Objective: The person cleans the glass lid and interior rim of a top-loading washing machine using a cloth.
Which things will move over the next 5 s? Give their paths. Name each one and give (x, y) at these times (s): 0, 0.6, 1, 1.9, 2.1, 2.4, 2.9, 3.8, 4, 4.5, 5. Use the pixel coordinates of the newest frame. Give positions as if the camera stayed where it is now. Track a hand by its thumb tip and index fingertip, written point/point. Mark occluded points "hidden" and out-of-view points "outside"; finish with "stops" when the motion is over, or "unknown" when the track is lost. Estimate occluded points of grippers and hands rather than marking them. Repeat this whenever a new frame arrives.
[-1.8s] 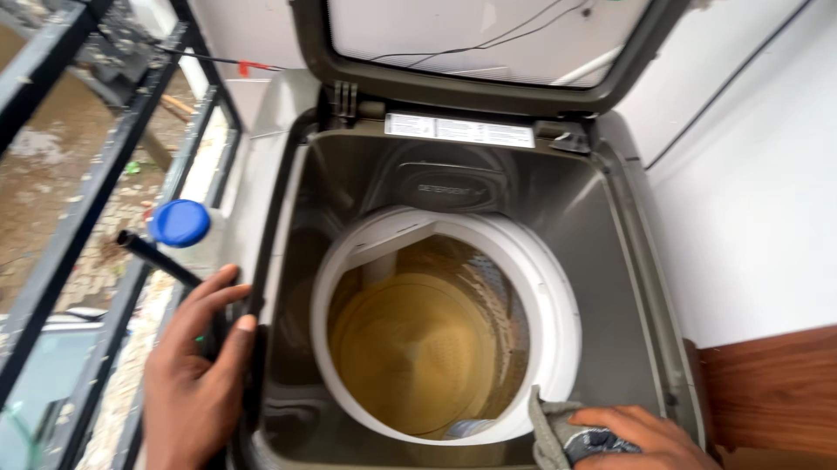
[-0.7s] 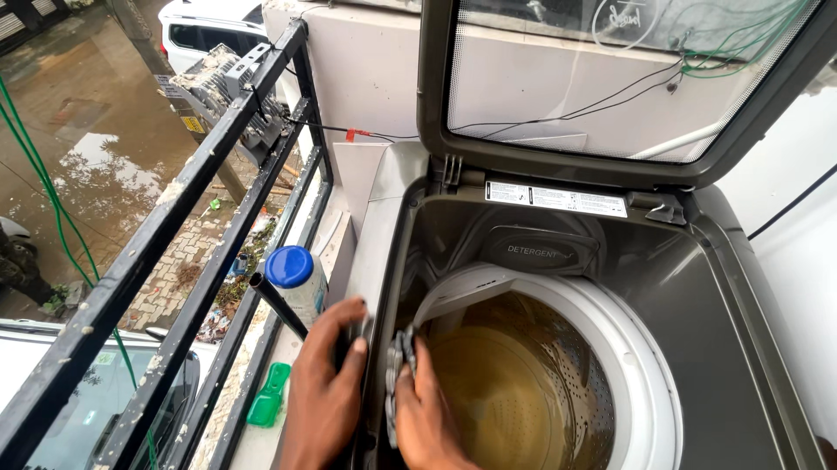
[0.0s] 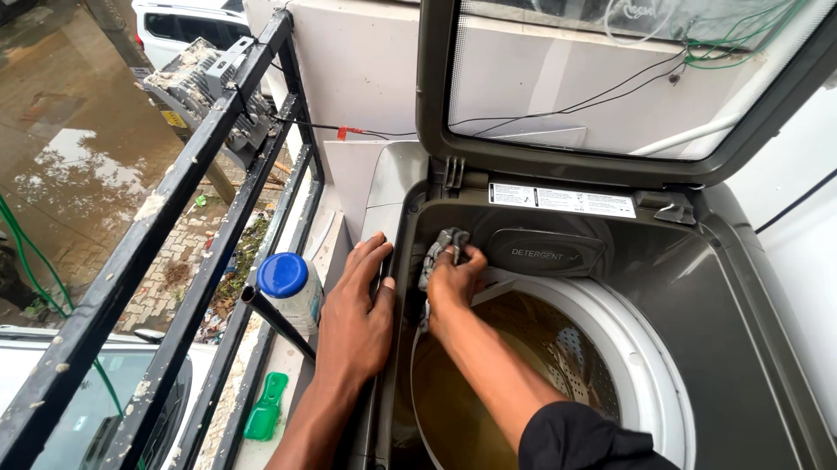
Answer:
grey cleaning cloth: (441, 261) (424, 225) (474, 221) (412, 291) (394, 344) (408, 466) (382, 365) (442, 231) (492, 236) (436, 250) (409, 389)
left hand: (387, 281)/(385, 244) (390, 222)/(388, 206) (395, 227)/(393, 211) (389, 215)/(391, 206) (388, 216)/(387, 208) (392, 224)/(394, 212) (388, 219)/(389, 216) (381, 228)/(384, 219) stops
right hand: (451, 249)/(466, 252) (408, 252)/(410, 224) (462, 223)/(497, 209) (399, 306)/(404, 284) (389, 374)/(390, 354) outside (384, 373)/(387, 336) (442, 226)/(471, 220) (498, 226)/(525, 236) (431, 268)/(445, 247) (402, 385)/(403, 357)

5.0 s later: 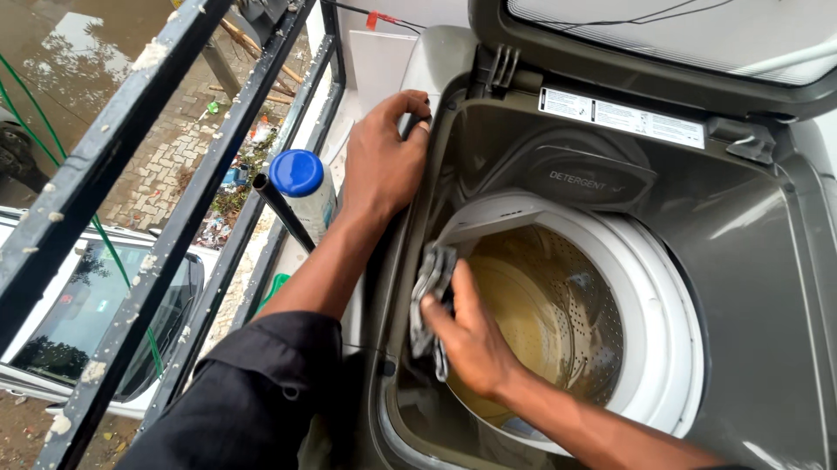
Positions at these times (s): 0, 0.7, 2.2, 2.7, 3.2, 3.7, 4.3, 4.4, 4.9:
grey cleaning cloth: (432, 303) (531, 427) (511, 430) (496, 450) outside (754, 401) (736, 409) (744, 382) (782, 247)
left hand: (421, 124)/(423, 114) (427, 222)/(410, 157) (401, 240)/(390, 185) (463, 393)/(467, 353) (454, 405)/(433, 364) (535, 450)/(497, 399) outside/(665, 465) outside/(661, 467) outside/(649, 462)
right hand: (426, 297)/(426, 271) (577, 452)/(538, 418) (536, 442)/(507, 431) (516, 445)/(493, 428) outside (734, 436)/(718, 415) (720, 437)/(709, 408) (727, 416)/(709, 382) (747, 289)/(730, 263)

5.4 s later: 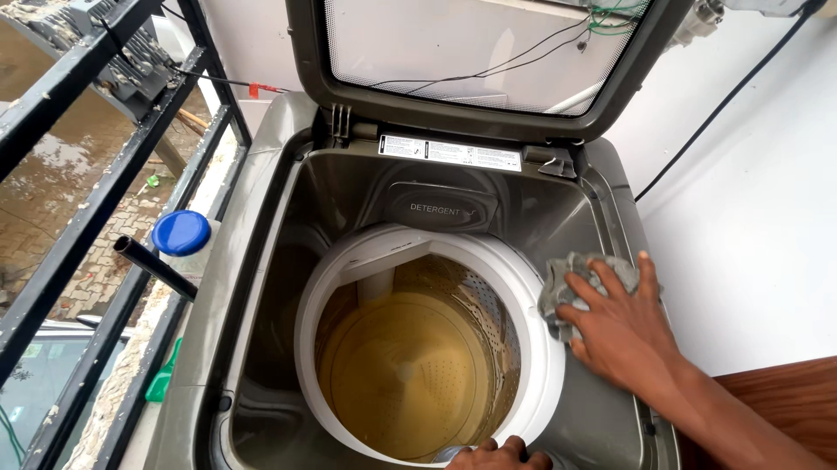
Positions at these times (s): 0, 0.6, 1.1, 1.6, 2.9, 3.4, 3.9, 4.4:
grey cleaning cloth: (582, 290) (550, 216) (617, 182) (602, 166) (607, 197) (610, 221) (605, 191) (612, 226)
left hand: outside/(539, 461) outside/(529, 453) (527, 399)/(519, 366) (512, 208)/(512, 153) (510, 246)/(514, 162) (508, 248)/(516, 168) (518, 245)/(521, 162) (516, 249)/(519, 165)
right hand: (581, 345)/(564, 309) (556, 248)/(530, 232) (602, 188)/(624, 163) (593, 166)/(612, 155) (594, 233)/(596, 205) (599, 255)/(599, 229) (595, 218)/(601, 195) (605, 246)/(606, 220)

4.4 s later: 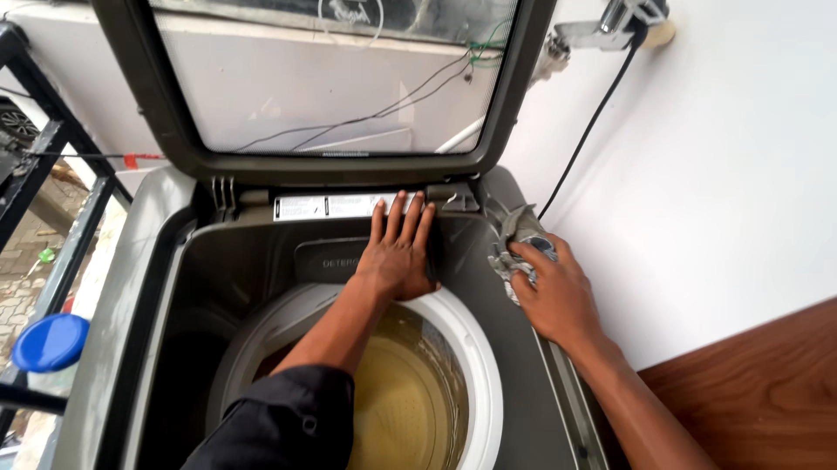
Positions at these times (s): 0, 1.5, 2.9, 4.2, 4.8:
grey cleaning cloth: (521, 251) (512, 227) (528, 295) (568, 398) (569, 402)
left hand: (440, 286)/(426, 204) (474, 325)/(497, 260) (535, 451)/(514, 369) (539, 450)/(524, 368) (533, 448)/(517, 362)
right hand: (518, 272)/(515, 245) (510, 245)/(517, 219) (524, 330)/(521, 298) (568, 429)/(565, 388) (569, 433)/(568, 384)

